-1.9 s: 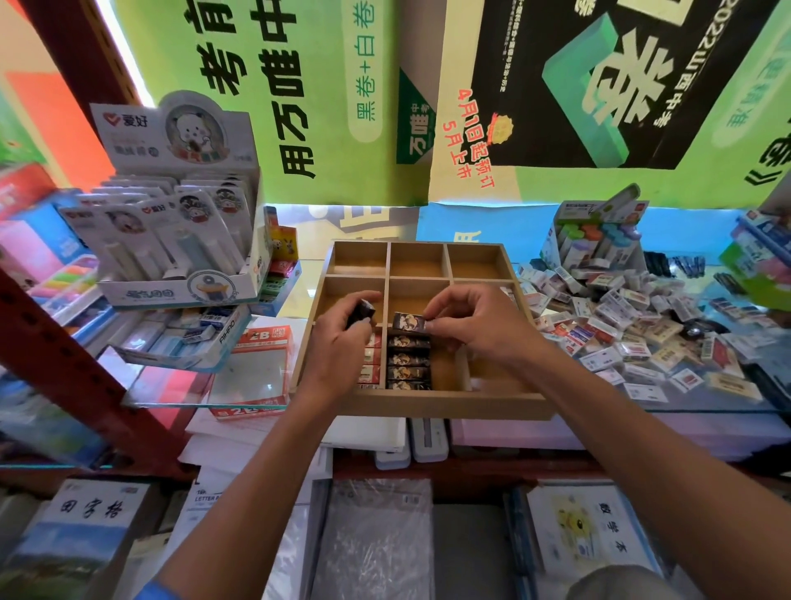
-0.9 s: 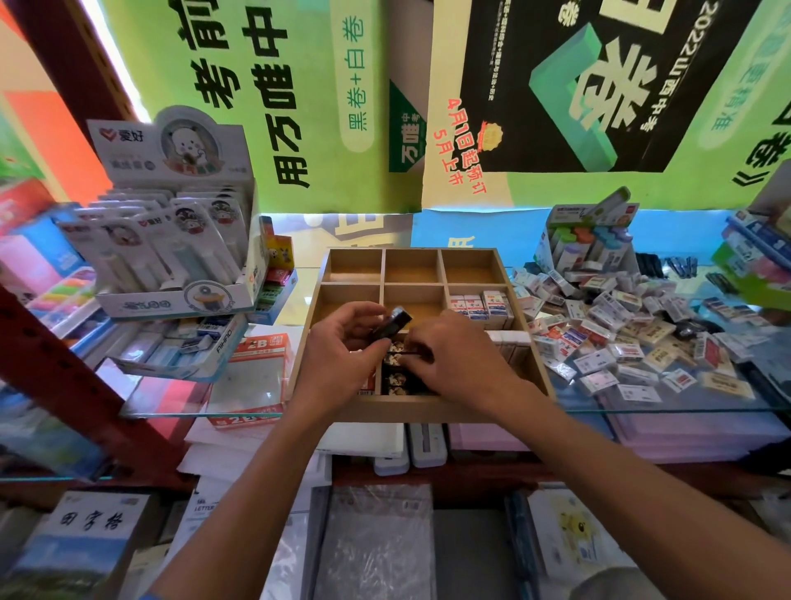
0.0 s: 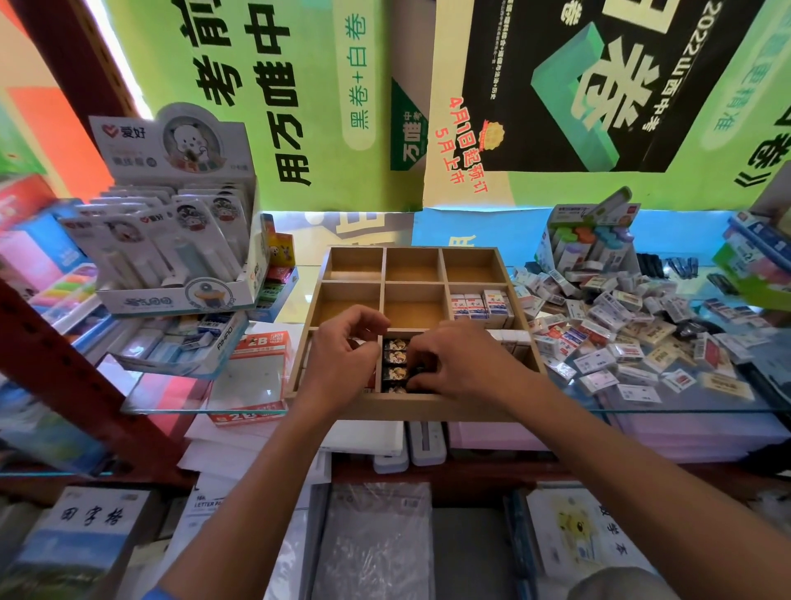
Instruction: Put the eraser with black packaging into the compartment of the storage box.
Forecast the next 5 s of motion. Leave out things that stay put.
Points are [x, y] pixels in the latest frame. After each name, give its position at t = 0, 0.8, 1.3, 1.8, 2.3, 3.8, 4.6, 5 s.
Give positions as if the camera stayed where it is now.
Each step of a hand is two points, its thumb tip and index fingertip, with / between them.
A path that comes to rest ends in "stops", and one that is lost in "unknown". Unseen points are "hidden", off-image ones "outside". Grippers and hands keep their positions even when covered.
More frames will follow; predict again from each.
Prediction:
black-wrapped eraser: hidden hidden hidden hidden hidden [449, 331] [410, 356] [403, 387]
left hand: [374, 339]/[385, 323] [514, 341]/[533, 336] [642, 388]/[632, 362] [640, 386]/[618, 359] [639, 383]/[619, 354] [365, 334]/[365, 323] stops
right hand: [402, 377]/[404, 358] [644, 368]/[633, 369] [740, 329]/[744, 324] [688, 325]/[713, 325] [699, 323]/[739, 327] [459, 311]/[457, 318] [432, 353]/[426, 343] [414, 384]/[413, 377]

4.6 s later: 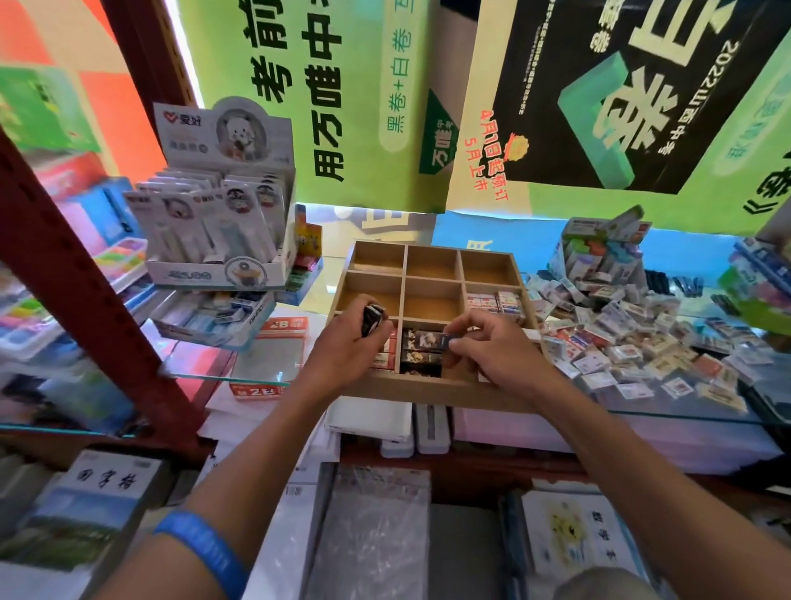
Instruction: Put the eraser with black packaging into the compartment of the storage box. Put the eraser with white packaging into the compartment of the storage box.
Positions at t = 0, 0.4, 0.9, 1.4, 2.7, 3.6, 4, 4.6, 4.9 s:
black-wrapped eraser: [430, 341] [421, 369] stops
black-wrapped eraser: [373, 317] [374, 317] [409, 332] [442, 335] [428, 338] hidden hidden hidden hidden
black-wrapped eraser: [368, 324] [368, 325] [398, 339] [397, 318] [403, 328] [421, 332] stops
left hand: [390, 318]/[384, 312] [390, 319]/[385, 314] [413, 343]/[423, 331] [423, 323]/[421, 315] [413, 339]/[413, 312] [415, 344]/[413, 331] [511, 362]/[514, 348] [616, 383]/[605, 338] [622, 393]/[608, 346]
right hand: [449, 341]/[444, 332] [431, 369]/[429, 363] [419, 330]/[412, 317] [449, 324]/[447, 316] [424, 306]/[421, 309] [431, 337]/[430, 328] [564, 372]/[560, 371] [672, 422]/[673, 402] [663, 406]/[664, 397]

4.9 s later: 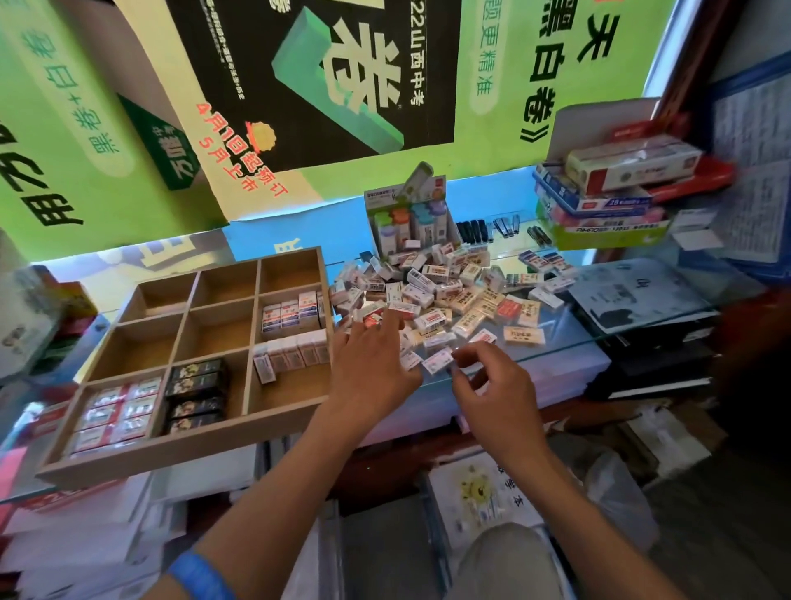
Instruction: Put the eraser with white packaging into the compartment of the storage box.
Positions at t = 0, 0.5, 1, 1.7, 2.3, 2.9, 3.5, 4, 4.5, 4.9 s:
white-wrapped eraser: [438, 360] [402, 354] [291, 357] [236, 350] [204, 330] [208, 318] [201, 320] [208, 330] stops
white-wrapped eraser: hidden [379, 344] [223, 350] [144, 366] [105, 364] [104, 366] [111, 365] [115, 366] [116, 367] [119, 357]
left hand: [422, 366]/[401, 322] [409, 378]/[400, 323] [231, 364]/[220, 330] [149, 377]/[158, 352] [118, 361]/[113, 348] [120, 362]/[112, 348] [119, 360]/[108, 351] [120, 362]/[111, 352] [122, 362]/[111, 351] [122, 355]/[108, 346]
right hand: [454, 369]/[451, 360] [384, 351]/[378, 338] [274, 359]/[267, 334] [215, 361]/[224, 347] [195, 331]/[194, 324] [197, 313]/[206, 318] [196, 323]/[189, 315] [200, 331]/[200, 325] [197, 322]/[207, 323] [139, 383]/[128, 354]

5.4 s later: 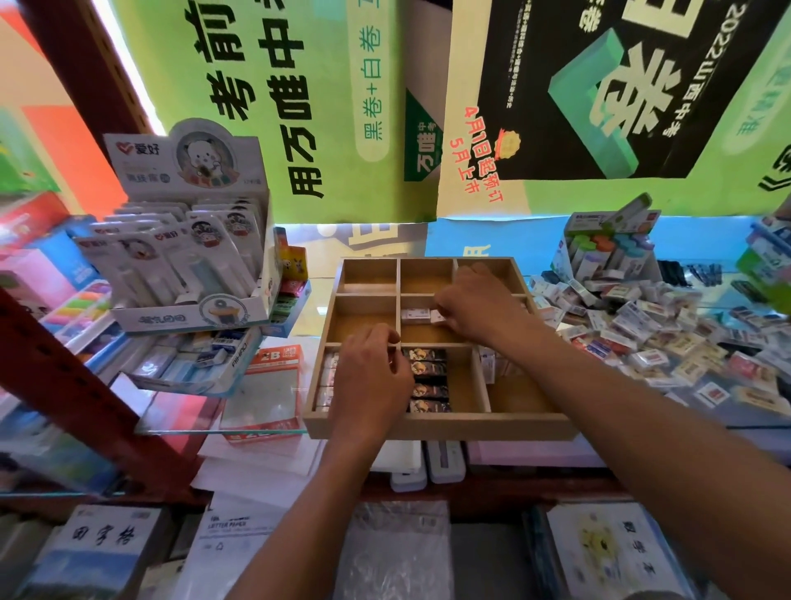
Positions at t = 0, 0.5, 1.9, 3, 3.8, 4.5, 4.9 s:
white-wrapped eraser: [669, 405] [669, 405] hidden [680, 378] [501, 343] [422, 322] [425, 320]
white-wrapped eraser: hidden hidden hidden [650, 360] [563, 348] [445, 325] [445, 323]
left hand: [401, 347]/[399, 335] [402, 341]/[400, 336] [707, 446]/[700, 416] [686, 385]/[657, 366] [487, 334]/[477, 324] [415, 312]/[414, 303] [426, 323]/[423, 315]
right hand: [440, 308]/[439, 303] [443, 302]/[446, 300] [756, 437]/[754, 425] [683, 393]/[670, 359] [565, 340]/[564, 319] [445, 312]/[445, 307] [438, 329]/[436, 319]

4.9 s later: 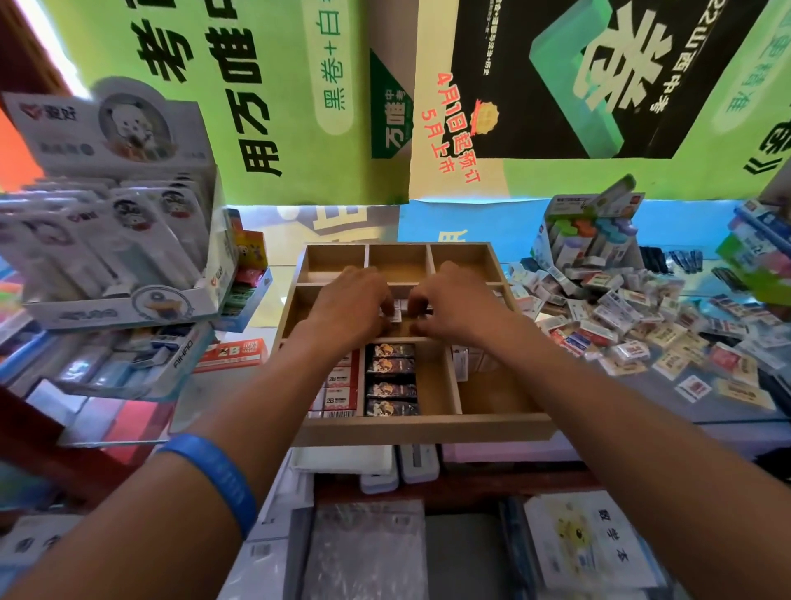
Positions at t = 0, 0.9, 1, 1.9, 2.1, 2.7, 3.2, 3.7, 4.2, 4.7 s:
white-wrapped eraser: hidden hidden hidden hidden hidden hidden hidden hidden [679, 323] [700, 339]
left hand: [395, 315]/[392, 306] [386, 315]/[389, 308] [387, 314]/[389, 308] [388, 315]/[391, 306] [387, 314]/[390, 305] [392, 308]/[389, 308] [614, 331]/[641, 293] [630, 333]/[631, 295] [686, 306]/[688, 297] [713, 327]/[717, 312]
right hand: [407, 321]/[406, 311] [420, 327]/[409, 311] [410, 326]/[413, 312] [414, 320]/[422, 307] [413, 317]/[416, 306] [428, 305]/[439, 326] [670, 384]/[662, 401] [661, 391]/[659, 404] [790, 355]/outside [755, 363]/outside

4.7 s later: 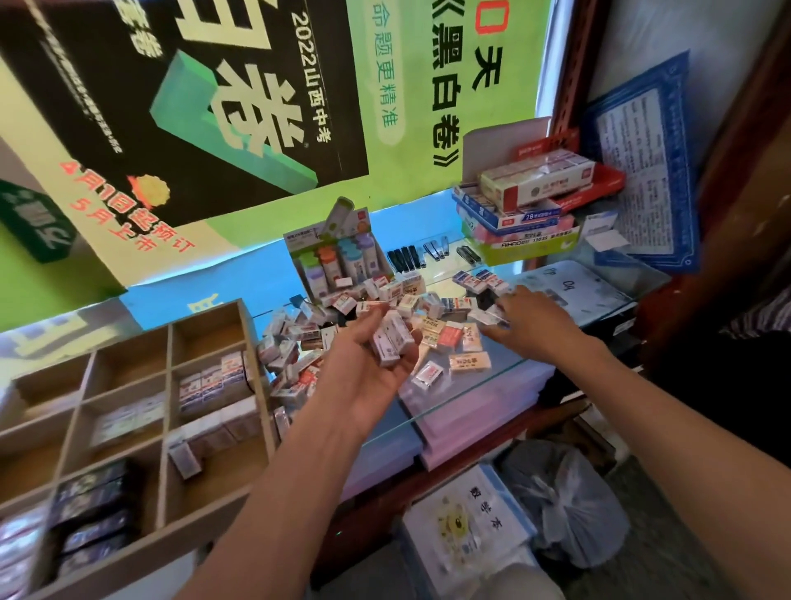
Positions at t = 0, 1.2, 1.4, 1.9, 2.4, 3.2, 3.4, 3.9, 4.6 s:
white-wrapped eraser: [484, 317] [82, 445] [105, 441] [105, 448] [105, 448] [105, 448] [105, 448] [105, 448] hidden
white-wrapped eraser: [398, 329] outside outside outside [1, 459] [139, 428] [140, 429] [140, 429] hidden
white-wrapped eraser: [389, 340] outside outside outside outside outside outside outside outside
white-wrapped eraser: [382, 348] outside outside outside outside outside outside outside outside
left hand: [392, 326]/[397, 310] outside outside outside outside outside outside outside outside
right hand: [479, 328]/[505, 321] [78, 458]/[85, 426] [101, 447]/[100, 429] [22, 449]/[13, 446] outside [133, 423]/[125, 420] [132, 421]/[128, 420] [133, 437]/[139, 427] outside

